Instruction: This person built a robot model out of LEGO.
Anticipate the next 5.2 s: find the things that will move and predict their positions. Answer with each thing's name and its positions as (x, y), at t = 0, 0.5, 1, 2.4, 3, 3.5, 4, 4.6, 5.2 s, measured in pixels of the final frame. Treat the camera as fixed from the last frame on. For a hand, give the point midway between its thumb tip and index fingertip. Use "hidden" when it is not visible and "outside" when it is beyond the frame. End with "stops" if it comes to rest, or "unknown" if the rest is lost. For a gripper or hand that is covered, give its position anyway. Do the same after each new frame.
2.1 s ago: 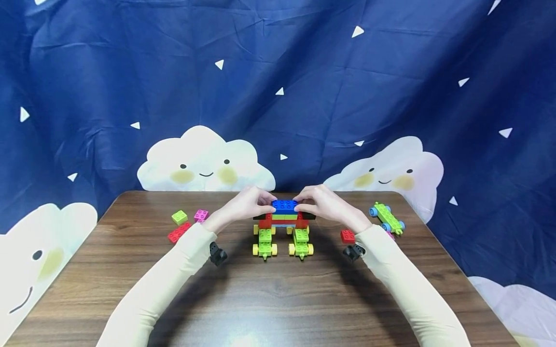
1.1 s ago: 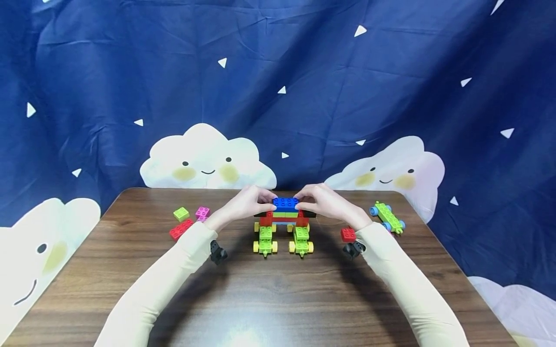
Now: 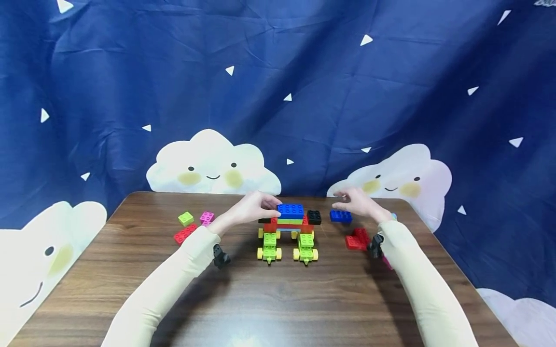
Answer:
blue rectangular brick: (341, 216) (340, 216) (340, 215) (323, 193) (300, 200) (291, 204) stops
left hand: (287, 210) (287, 211) (287, 211) (285, 210) (278, 211) (275, 214) stops
right hand: (339, 200) (344, 213) (346, 215) (329, 193) (306, 200) (298, 205) (297, 207) (297, 207) (304, 205)

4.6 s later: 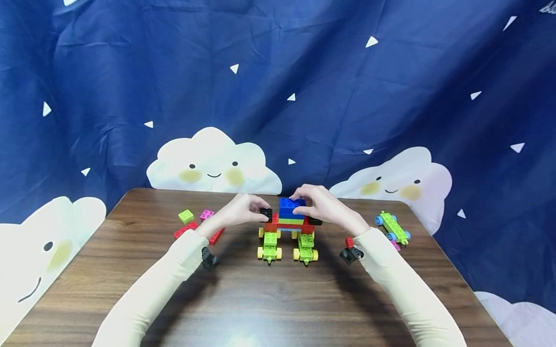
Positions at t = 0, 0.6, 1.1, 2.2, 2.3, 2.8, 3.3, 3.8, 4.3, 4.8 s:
left hand: (276, 214) (276, 214) (276, 214) (293, 204) stops

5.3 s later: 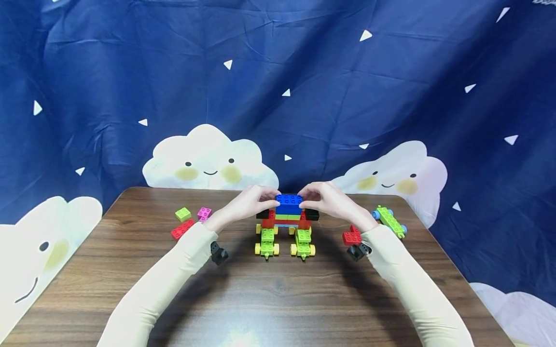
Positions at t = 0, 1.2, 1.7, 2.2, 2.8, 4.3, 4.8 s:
red rectangular brick: (183, 228) (183, 228) (183, 228) (183, 228) (184, 229) (235, 191) (265, 189)
left hand: (286, 200) (266, 199) (233, 214) (205, 222) (190, 231) (240, 191) (269, 189)

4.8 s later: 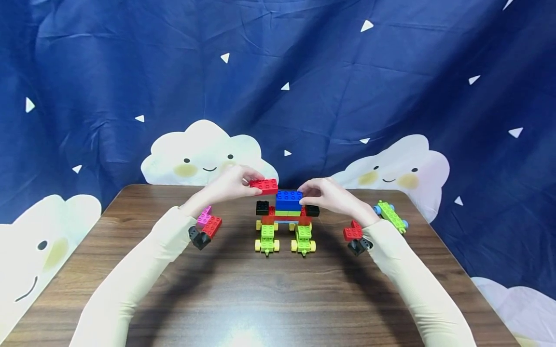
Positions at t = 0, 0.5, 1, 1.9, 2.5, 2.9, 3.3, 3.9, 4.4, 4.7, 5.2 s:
red rectangular brick: (264, 186) (275, 190) stops
left hand: (269, 185) (281, 190) (283, 192) (290, 191) (293, 191) (293, 192) (292, 191) (293, 192) (291, 192) (283, 190) (277, 190)

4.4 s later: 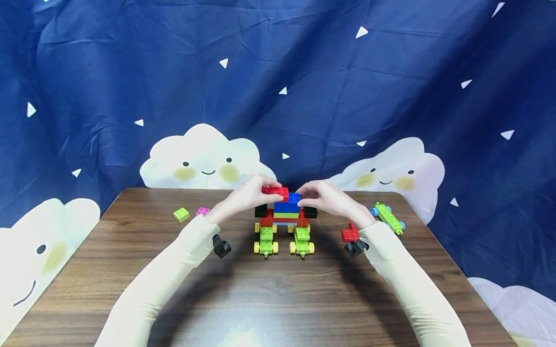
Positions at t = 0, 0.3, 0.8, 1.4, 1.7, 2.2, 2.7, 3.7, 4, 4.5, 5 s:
red rectangular brick: (351, 235) (351, 235) (351, 235) (351, 235) (351, 235) (352, 236) (349, 238) (340, 237) (338, 218) (326, 197) (309, 192)
left hand: (289, 195) (281, 193) (275, 192) stops
right hand: (303, 201) (303, 201) (303, 201) (314, 201) (339, 208) (357, 230) (354, 239) (344, 236) (341, 217) (329, 198) (311, 193)

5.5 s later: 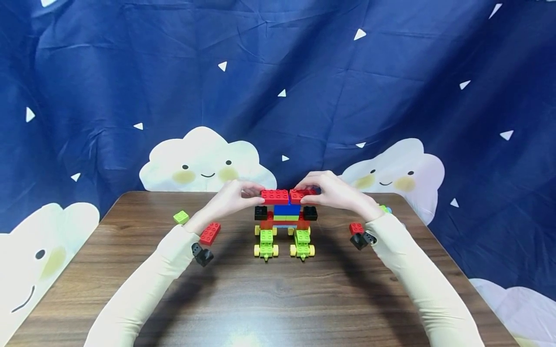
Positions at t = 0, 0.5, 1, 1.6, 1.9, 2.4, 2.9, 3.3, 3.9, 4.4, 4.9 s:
left hand: (272, 195) (271, 195) (272, 195) (272, 195) (273, 196) (272, 195) (272, 196) (271, 195) (253, 203) (212, 230) (216, 240)
right hand: (303, 197) (300, 197) (299, 197) (298, 197) (298, 197) (299, 197) (302, 197) (313, 196) stops

